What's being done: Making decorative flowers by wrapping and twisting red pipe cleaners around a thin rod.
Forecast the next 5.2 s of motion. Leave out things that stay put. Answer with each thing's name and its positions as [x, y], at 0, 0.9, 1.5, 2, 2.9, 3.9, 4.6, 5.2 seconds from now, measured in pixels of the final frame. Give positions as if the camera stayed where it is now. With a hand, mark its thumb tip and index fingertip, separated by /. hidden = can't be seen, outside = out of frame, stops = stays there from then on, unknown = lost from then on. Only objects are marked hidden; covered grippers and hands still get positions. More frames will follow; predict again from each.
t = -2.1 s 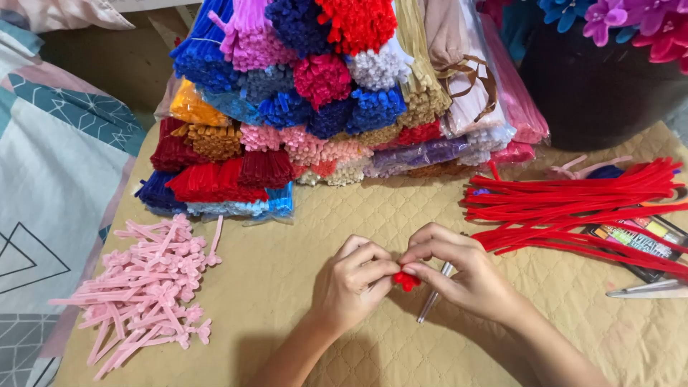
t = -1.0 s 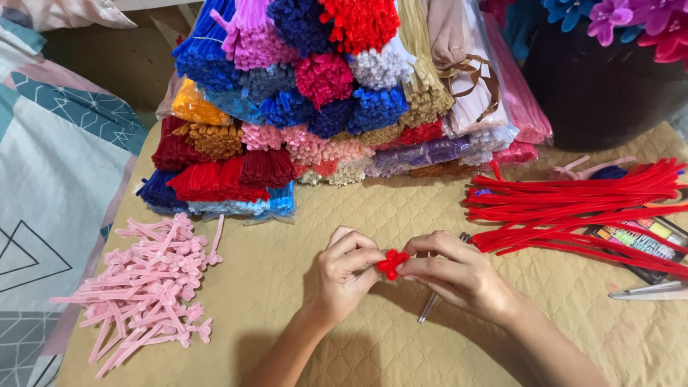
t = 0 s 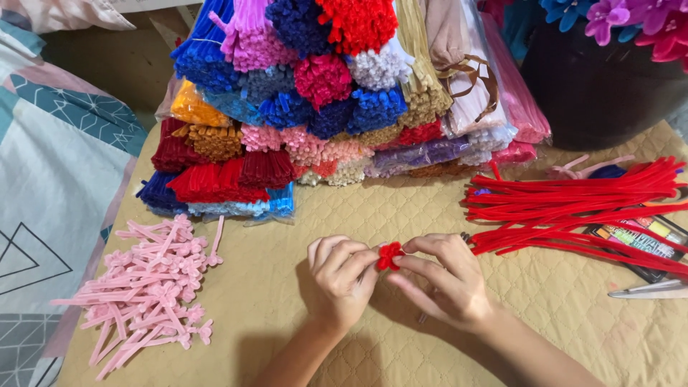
small red pipe cleaner flower: [389, 257] [388, 249] [386, 254] [380, 247] [392, 205] stops
thin silver double rod: [423, 317] [423, 317] [423, 317] [423, 317] [423, 317] [403, 306] [391, 320] [387, 317]
red pipe cleaner: hidden hidden hidden hidden hidden [478, 226] [428, 219] [426, 244]
left hand: [379, 249]/[378, 258] [381, 245]/[380, 259] [379, 245]/[385, 238] [382, 251]/[387, 242] [398, 250]/[402, 240] [389, 301]/[395, 309] [395, 316]/[389, 321] [400, 315]/[395, 315]
right hand: [391, 278]/[398, 259] [397, 263]/[394, 256] [417, 242]/[407, 238] [409, 251]/[399, 243] [550, 218]/[517, 209] [426, 270]/[417, 273] [404, 310]/[402, 307] [402, 292]/[406, 283]

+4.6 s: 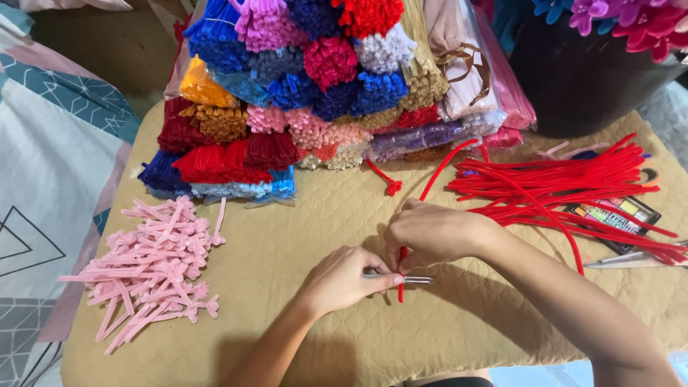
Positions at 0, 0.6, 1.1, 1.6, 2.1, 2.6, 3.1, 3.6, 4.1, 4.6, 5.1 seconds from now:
thin silver double rod: [396, 278] [395, 278] [399, 287] [382, 236] [384, 248] [403, 261] [395, 250] [381, 239] [414, 264] [393, 222] [398, 217]
red pipe cleaner: [426, 193] [424, 215] [405, 249] [395, 230] [391, 230] [402, 242] [405, 241] [390, 224] [415, 252] [395, 206] [393, 212]
left hand: [396, 280]/[389, 287] [401, 278]/[396, 280] [404, 271]/[399, 271] [380, 230]/[376, 230] [378, 235]/[380, 233] [399, 250]/[396, 247] [393, 247]/[392, 246] [379, 232]/[382, 228] [401, 257]/[399, 256] [390, 215]/[387, 213] [389, 221]/[387, 215]
right hand: [403, 277]/[401, 275] [403, 258]/[406, 251] [407, 244]/[406, 242] [416, 239]/[417, 240] [404, 245]/[401, 242] [402, 239]/[400, 232] [417, 229]/[423, 236] [410, 239]/[406, 234] [423, 242]/[422, 238] [404, 209]/[401, 212] [401, 208]/[400, 211]

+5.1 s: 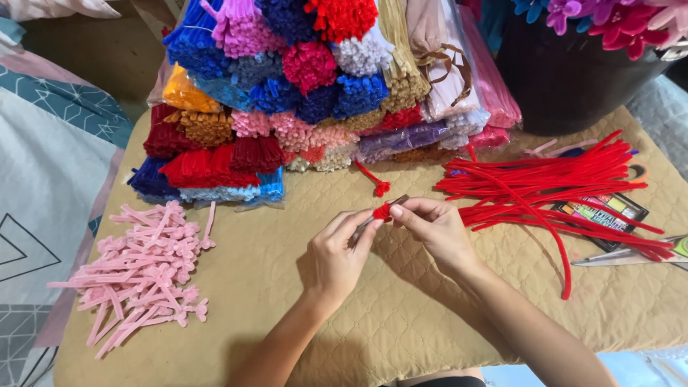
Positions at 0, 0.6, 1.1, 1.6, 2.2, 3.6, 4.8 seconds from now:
thin silver double rod: [372, 219] [376, 225] [375, 227] [379, 208] [384, 252] [379, 208] [380, 207]
red pipe cleaner: [383, 213] [378, 222] [380, 224] [379, 216] [383, 227] [383, 245] [387, 244]
left hand: [378, 222]/[376, 216] [381, 229]/[384, 218] [382, 234]/[383, 217] [379, 222]/[375, 205] [385, 235]/[384, 224] [380, 247]/[382, 247] [382, 246]/[384, 247]
right hand: [391, 208]/[391, 212] [378, 225]/[383, 216] [385, 226]/[385, 224] [390, 227]/[385, 214] [399, 228]/[392, 224] [402, 247]/[396, 242] [400, 243]/[395, 243]

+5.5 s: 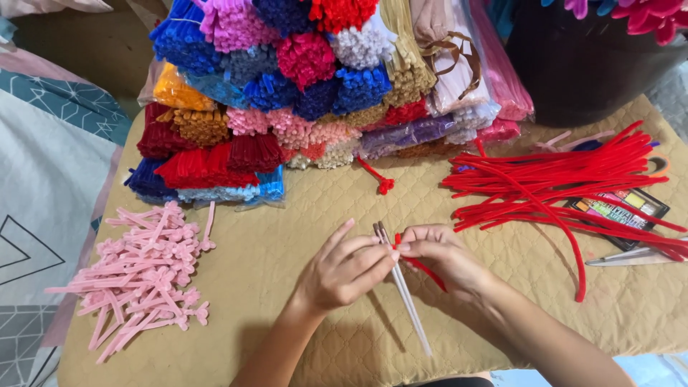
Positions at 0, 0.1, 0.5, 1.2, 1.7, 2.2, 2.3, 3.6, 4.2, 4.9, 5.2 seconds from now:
thin silver double rod: [402, 288] [397, 282] [384, 260] [386, 275] [402, 241] [430, 233] [419, 235] [382, 231] stops
red pipe cleaner: [411, 259] [408, 259] [389, 234] [407, 259] [415, 275] [389, 240] [393, 242] [391, 233] [406, 217] [394, 232] [391, 228]
left hand: [387, 259]/[397, 258] [387, 256]/[399, 255] [393, 245]/[392, 229] [402, 251]/[402, 247] [401, 256]/[399, 252] [360, 226]/[360, 219] [365, 228]/[365, 221] [384, 240]/[385, 235] [378, 236]/[376, 232] stops
right hand: [393, 253]/[396, 262] [398, 248]/[401, 256] [395, 243]/[395, 244] [395, 236]/[396, 242] [434, 204]/[429, 198] [444, 181]/[445, 185] [437, 191]/[443, 181] [398, 234]/[395, 236] [435, 204]/[431, 198] [397, 244]/[412, 246] [395, 240]/[401, 244]

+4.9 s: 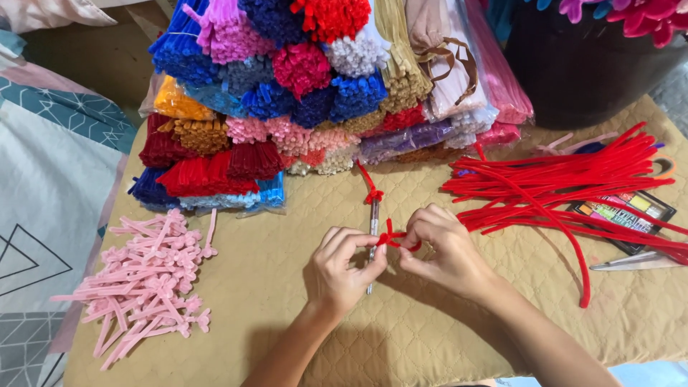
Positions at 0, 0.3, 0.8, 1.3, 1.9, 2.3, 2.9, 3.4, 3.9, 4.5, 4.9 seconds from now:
red pipe cleaner: [392, 239] [389, 235] [373, 230] [385, 238] [402, 253] [384, 233] [380, 248] [383, 248] [387, 250] [403, 256] [400, 235]
left hand: [384, 247]/[375, 244] [380, 243]/[374, 243] [366, 235]/[360, 236] [378, 243]/[372, 238] [388, 268]/[387, 265] [359, 247]/[358, 243] [371, 252]/[369, 247] [386, 255]/[383, 238] [390, 255]/[389, 241] [388, 265]/[386, 262] [379, 247]/[382, 252]
right hand: [395, 251]/[410, 252] [393, 247]/[399, 250] [393, 245]/[390, 231] [392, 241]/[393, 236] [423, 231]/[420, 233] [423, 222]/[423, 223] [388, 256]/[382, 242] [396, 244]/[394, 244] [400, 240]/[396, 241] [418, 255]/[417, 255] [437, 221]/[432, 219]

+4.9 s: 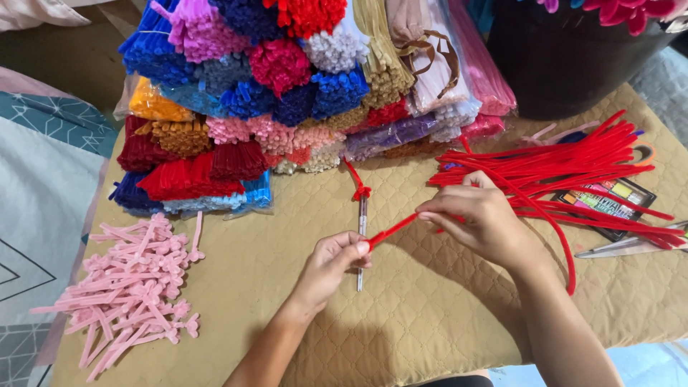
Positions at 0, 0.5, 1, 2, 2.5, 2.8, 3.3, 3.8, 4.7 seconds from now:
red pipe cleaner: [388, 232] [369, 253] [368, 258] [371, 250] [366, 244] [362, 241] [366, 247] [366, 248] [370, 257]
left hand: [368, 244]/[371, 249] [368, 248]/[369, 256] [369, 251]/[370, 263] [363, 248]/[366, 254] [364, 249]/[361, 247] [359, 255]/[361, 253] [361, 249]/[366, 250] [369, 253]/[363, 251] [361, 258]/[368, 262]
right hand: [424, 216]/[419, 215] [379, 246]/[371, 241] [374, 252]/[370, 249] [378, 246]/[373, 245] [375, 243]/[376, 240] [370, 241]/[365, 237] [375, 247]/[369, 243] [382, 244]/[382, 245] [376, 256]/[374, 256]

